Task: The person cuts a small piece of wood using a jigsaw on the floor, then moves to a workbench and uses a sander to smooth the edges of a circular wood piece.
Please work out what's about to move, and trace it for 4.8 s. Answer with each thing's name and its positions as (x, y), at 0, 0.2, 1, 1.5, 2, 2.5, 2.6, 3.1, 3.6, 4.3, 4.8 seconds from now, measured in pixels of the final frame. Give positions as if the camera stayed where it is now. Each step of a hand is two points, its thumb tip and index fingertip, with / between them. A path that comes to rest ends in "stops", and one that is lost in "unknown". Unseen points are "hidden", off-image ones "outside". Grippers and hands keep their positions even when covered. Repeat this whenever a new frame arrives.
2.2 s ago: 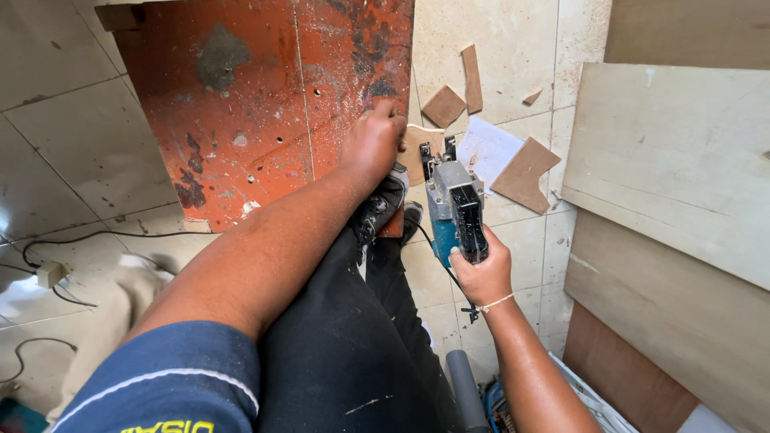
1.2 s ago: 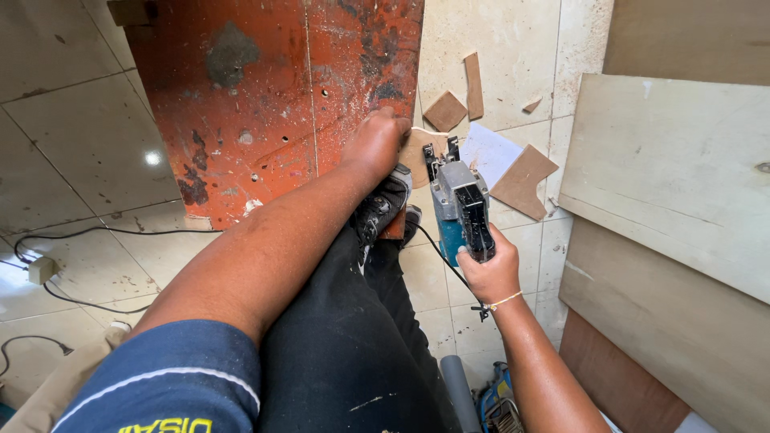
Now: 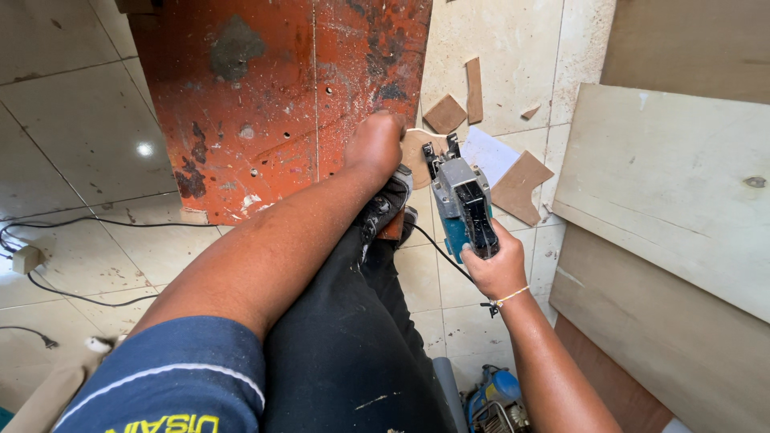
teal and black jigsaw: (463, 204) (463, 203) (466, 197) (469, 195) (469, 192) (468, 191) (468, 190) (468, 187) (465, 189) (525, 226) (523, 301)
plain round plywood piece: (416, 156) (415, 156) (413, 156) (413, 157) (413, 157) (412, 157) (412, 158) (412, 159) (410, 161) (417, 161) (420, 172)
left hand: (391, 141)/(404, 144) (390, 141)/(403, 140) (391, 145)/(400, 144) (393, 144)/(402, 144) (390, 143)/(403, 143) (391, 144)/(401, 140) (390, 144)/(402, 140) (385, 145)/(401, 140) (386, 149)/(398, 144) (410, 157)/(414, 136) (397, 166)/(410, 156)
right hand: (468, 247)/(471, 240) (468, 246)/(471, 239) (479, 242)/(481, 235) (481, 234)/(485, 228) (482, 233)/(487, 228) (483, 231)/(487, 226) (483, 231)/(487, 225) (484, 229)/(486, 221) (478, 230)/(482, 219) (522, 258)/(526, 256) (522, 324)/(523, 311)

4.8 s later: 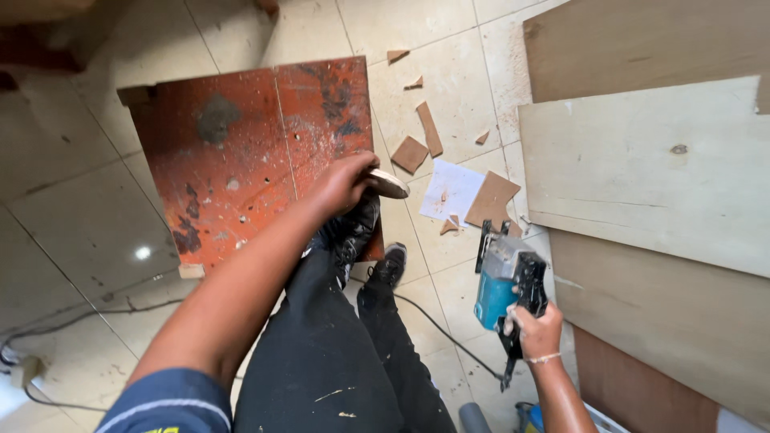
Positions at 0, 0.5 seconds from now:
teal and black jigsaw: (508, 285) (504, 312)
plain round plywood piece: (386, 183) (286, 147)
left hand: (366, 182)/(374, 171) (322, 166)/(330, 151)
right hand: (512, 306)/(511, 295) (506, 334)/(507, 328)

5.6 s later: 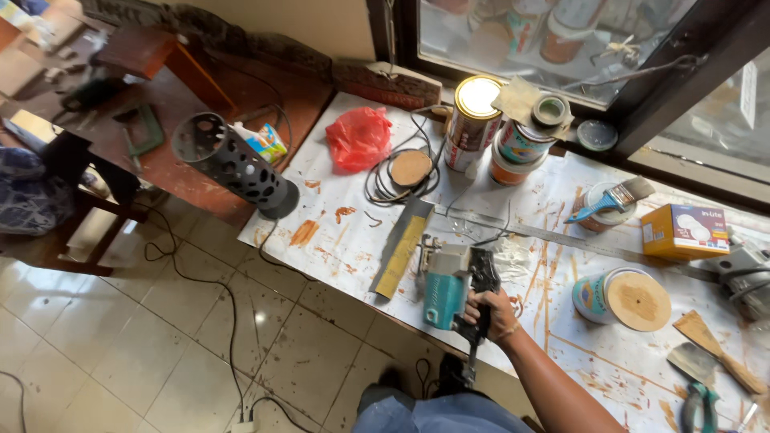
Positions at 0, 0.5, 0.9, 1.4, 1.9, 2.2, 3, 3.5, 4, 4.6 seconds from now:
teal and black jigsaw: (455, 289) (452, 287) (455, 289) (454, 267) stops
plain round plywood piece: hidden hidden (345, 318) (410, 289) (434, 294) (436, 294) (449, 285) (451, 285) (445, 290) (444, 287)
right hand: (473, 299)/(476, 292) (478, 299)/(478, 300) (476, 294)/(476, 296) (449, 290)/(471, 257) (473, 274)/(471, 275) (495, 273)/(493, 272) (480, 272)/(484, 259) (488, 261)/(484, 267) (472, 266)/(466, 263) (504, 265)/(499, 264)

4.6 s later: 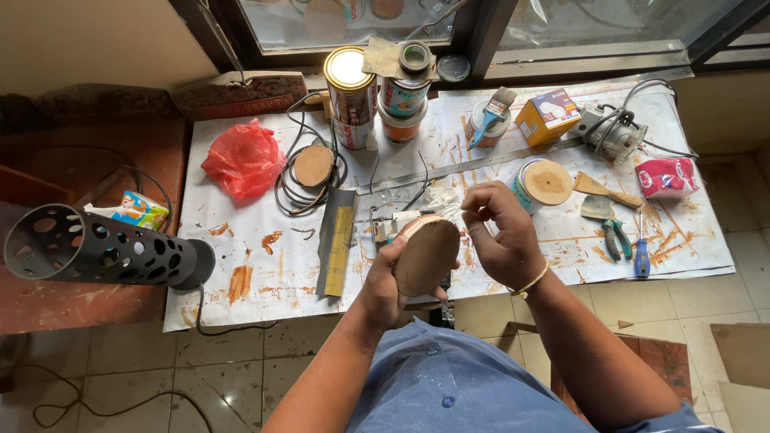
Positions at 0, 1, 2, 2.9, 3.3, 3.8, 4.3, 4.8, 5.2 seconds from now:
plain round plywood piece: (426, 256) (431, 260) (500, 268) (592, 269) (594, 296) (566, 267) (547, 255) (533, 246) (548, 259)
left hand: (404, 244)/(436, 225) (406, 272)/(442, 230) (507, 271)/(513, 259) (593, 267)/(586, 223) (601, 289)/(593, 248) (532, 256)/(524, 244) (519, 246)/(515, 233) (516, 255)/(505, 222) (539, 262)/(535, 232)
right hand: (468, 207)/(464, 208) (472, 227)/(471, 228) (511, 285)/(532, 248) (617, 276)/(611, 246) (606, 278)/(598, 254) (609, 254)/(591, 230) (562, 274)/(573, 226) (551, 271)/(566, 224) (526, 292)/(565, 218)

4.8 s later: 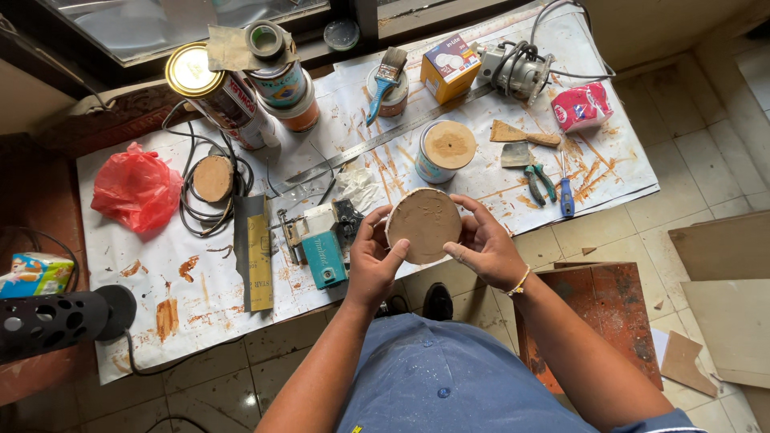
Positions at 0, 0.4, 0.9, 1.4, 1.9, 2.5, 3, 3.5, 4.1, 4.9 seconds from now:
plain round plywood piece: (423, 226) (435, 239) (426, 245) (436, 249) (414, 242) (426, 199) (449, 183) (471, 172) (472, 165) (471, 157)
light wooden disc with center hole: (449, 144) (449, 144) (449, 144) (449, 144) (449, 144) (480, 114) (481, 147) stops
left hand: (405, 240)/(390, 208) (426, 244)/(421, 213) (443, 242)/(423, 216) (425, 258)/(416, 244) (403, 238)/(400, 225) (418, 207)/(402, 193) (452, 200)/(415, 174) (466, 187)/(436, 174) (467, 181)/(437, 172) (472, 171)/(442, 149)
right hand: (446, 247)/(454, 195) (423, 276)/(440, 194) (416, 276)/(424, 214) (424, 273)/(439, 221) (446, 204)/(473, 148) (476, 143)/(478, 81) (488, 137)/(492, 109) (505, 157)/(493, 143) (510, 157)/(500, 143) (499, 154)/(490, 143)

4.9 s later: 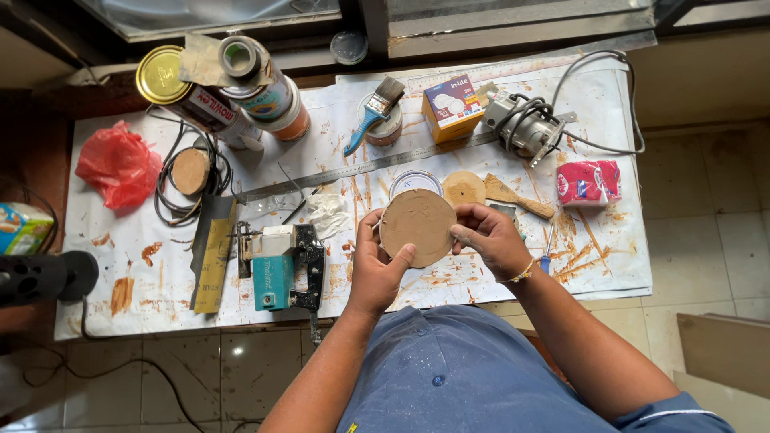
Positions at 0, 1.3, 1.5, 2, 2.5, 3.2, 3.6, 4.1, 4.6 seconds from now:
plain round plywood piece: (417, 227) (338, 291) (293, 320) outside outside outside outside outside outside
left hand: (409, 248)/(387, 214) (324, 312)/(303, 285) (275, 345)/(254, 317) outside outside outside outside outside outside
right hand: (451, 230)/(447, 214) (366, 284)/(370, 288) (329, 306)/(331, 309) outside/(206, 430) outside outside outside outside outside

